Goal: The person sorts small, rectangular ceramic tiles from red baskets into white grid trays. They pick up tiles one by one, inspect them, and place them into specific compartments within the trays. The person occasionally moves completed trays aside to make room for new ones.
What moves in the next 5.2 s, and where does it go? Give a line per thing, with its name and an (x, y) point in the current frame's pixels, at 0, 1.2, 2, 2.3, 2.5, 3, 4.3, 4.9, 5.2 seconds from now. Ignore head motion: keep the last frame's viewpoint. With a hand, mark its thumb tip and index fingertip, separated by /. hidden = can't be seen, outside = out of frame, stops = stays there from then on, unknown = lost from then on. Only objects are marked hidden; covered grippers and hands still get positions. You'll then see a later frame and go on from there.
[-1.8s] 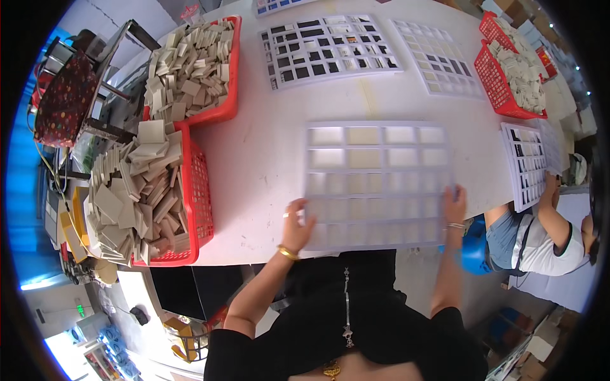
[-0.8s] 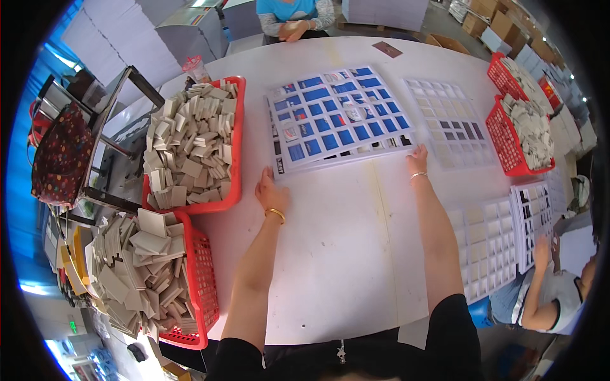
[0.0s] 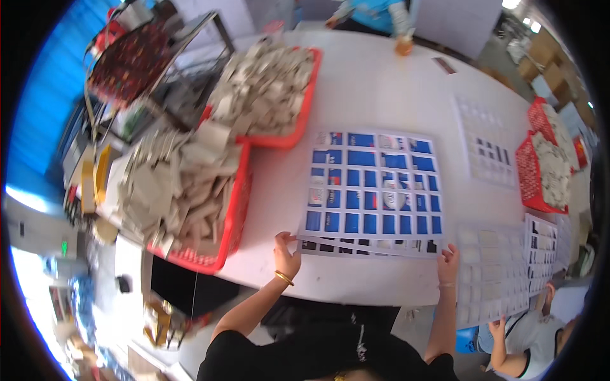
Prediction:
grid tray with blue backing: (375, 187) (360, 231) stops
grid tray with black backing: (370, 243) (344, 297) stops
grid tray with black backing: (370, 251) (342, 304) stops
large beige tile: hidden hidden (350, 267) (360, 256) (352, 219) (347, 205) stops
large beige tile: hidden hidden (365, 263) (379, 253) (396, 227) (411, 220) (345, 183) stops
left hand: (295, 249)/(288, 234) (217, 177)/(222, 169) (331, 254)/(326, 249) (340, 247)/(343, 234) (331, 224)/(333, 211) (330, 202)/(333, 193) (319, 215)/(334, 213) (279, 94)/(285, 74) (274, 94)/(277, 83)
right hand: (439, 258)/(448, 245) (438, 279)/(445, 265) (369, 268)/(365, 251) (376, 258)/(375, 240) (408, 229)/(407, 222) (421, 224)/(421, 218) (357, 189)/(356, 189) (354, 196)/(355, 194) (352, 196)/(352, 196)

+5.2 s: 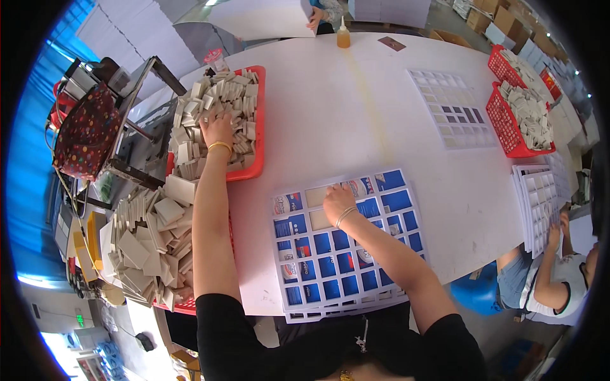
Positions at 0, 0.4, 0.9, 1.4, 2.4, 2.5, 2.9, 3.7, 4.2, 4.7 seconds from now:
small beige tile: hidden hidden hidden hidden (346, 222) (343, 229) (337, 234) stops
small beige tile: hidden hidden hidden hidden hidden hidden hidden hidden (318, 261) (321, 237)
handful of small beige tiles: hidden hidden hidden (222, 135) (278, 282) (283, 284) (285, 281) (289, 280) (311, 263) (291, 279)
left hand: (228, 127)/(227, 115) (234, 135)/(233, 114) (247, 139)/(250, 119) (210, 128)/(211, 120) (277, 266)/(278, 265) (279, 267)/(284, 272) (281, 266)/(288, 271) (290, 269)/(288, 273) (318, 254)/(319, 258) (291, 271)/(287, 264)
right hand: (330, 205)/(331, 204) (330, 204)/(331, 203) (333, 207)/(333, 203) (332, 203)/(332, 195) (349, 222)/(347, 208) (344, 224)/(344, 216) (338, 228)/(338, 223) (345, 228)/(344, 224) (325, 271)/(317, 257) (326, 232)/(326, 225)

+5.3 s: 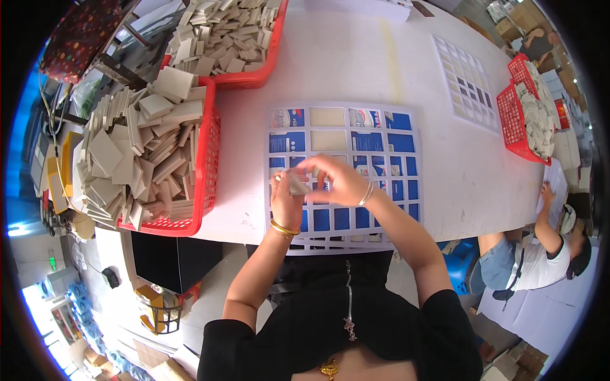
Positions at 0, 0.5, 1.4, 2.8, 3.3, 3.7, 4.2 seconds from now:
grid tray with blue backing: (343, 167) (343, 167) (343, 167) (367, 156) (471, 194) (527, 197) (527, 197)
small beige tile: (301, 183) (359, 160) (341, 192) (365, 188) hidden hidden hidden
handful of small beige tiles: (294, 184) (315, 196) (320, 193) (343, 188) hidden hidden hidden
left hand: (285, 174)/(287, 171) (307, 182)/(308, 181) (308, 201)/(320, 195) (286, 194)/(272, 177) (420, 226)/(427, 200) (210, 135)/(211, 125) (167, 92)/(178, 74)
right hand: (309, 200)/(303, 174) (364, 163)/(363, 151) (346, 187)/(347, 183) (435, 200)/(439, 196) (522, 228)/(532, 234) (480, 172)/(492, 165) (408, 153)/(418, 130)

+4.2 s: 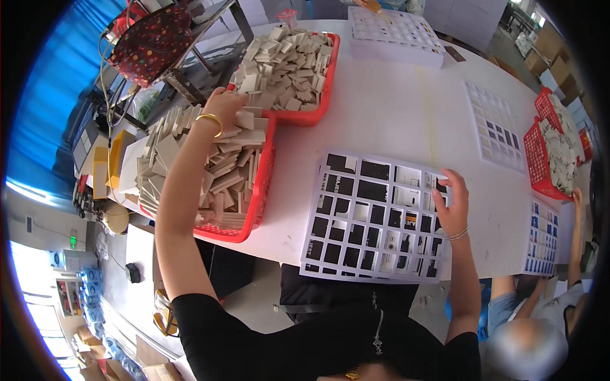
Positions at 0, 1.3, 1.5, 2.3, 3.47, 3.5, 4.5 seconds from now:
large beige tile: hidden (421, 170) (422, 168) (384, 167) (375, 167) stops
left hand: (232, 116)/(243, 102) (364, 175)/(365, 172) (371, 182)/(372, 180) (347, 193)/(359, 189) (295, 87)/(292, 77) (287, 82)/(281, 72) (294, 72)/(281, 63)
right hand: (436, 191)/(445, 171) (417, 171)/(427, 157) (423, 166)/(431, 159) (389, 168)/(390, 163) (376, 187)/(372, 175) stops

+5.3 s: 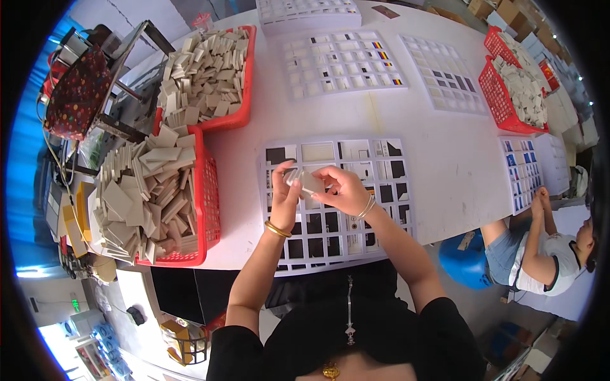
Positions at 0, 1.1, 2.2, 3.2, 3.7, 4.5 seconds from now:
small beige tile: (295, 178) (303, 201) (313, 198) stops
small beige tile: (313, 184) (331, 181) (337, 182) (333, 191) (331, 196) (331, 196)
small beige tile: hidden hidden hidden (310, 203) (315, 211) (315, 224)
small beige tile: hidden hidden hidden (315, 205) (328, 215) (334, 222)
left hand: (298, 181)/(293, 167) (299, 189)/(294, 189) (309, 189)/(306, 189) (298, 186)/(304, 192) (304, 206)/(298, 200) (311, 216)/(315, 212)
right hand: (315, 195)/(315, 176) (335, 184)/(332, 172) (343, 177)/(343, 170) (313, 220)/(312, 196) (336, 213)/(330, 202) (343, 217)/(341, 212)

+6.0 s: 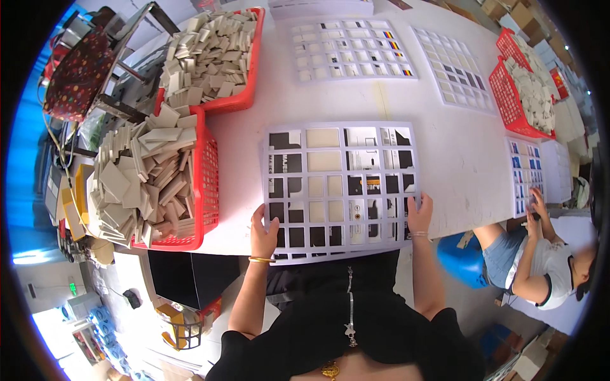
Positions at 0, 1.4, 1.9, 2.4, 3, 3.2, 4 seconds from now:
grid tray with black backing: (340, 187) (530, 187) stops
handful of large beige tiles: hidden hidden hidden (166, 128) (241, 149) (317, 204) (329, 199)
left hand: (276, 221)/(262, 205) (173, 139)/(184, 113) (174, 159)/(176, 132) (180, 159)/(177, 136) (226, 172)/(218, 154) (316, 202)/(313, 181) (293, 180)/(290, 181)
right hand: (411, 199)/(419, 193) (446, 141)/(455, 127) (435, 151)/(437, 140) (419, 151)/(420, 140) (356, 174)/(355, 154) (327, 183)/(324, 165) (349, 191)/(357, 181)

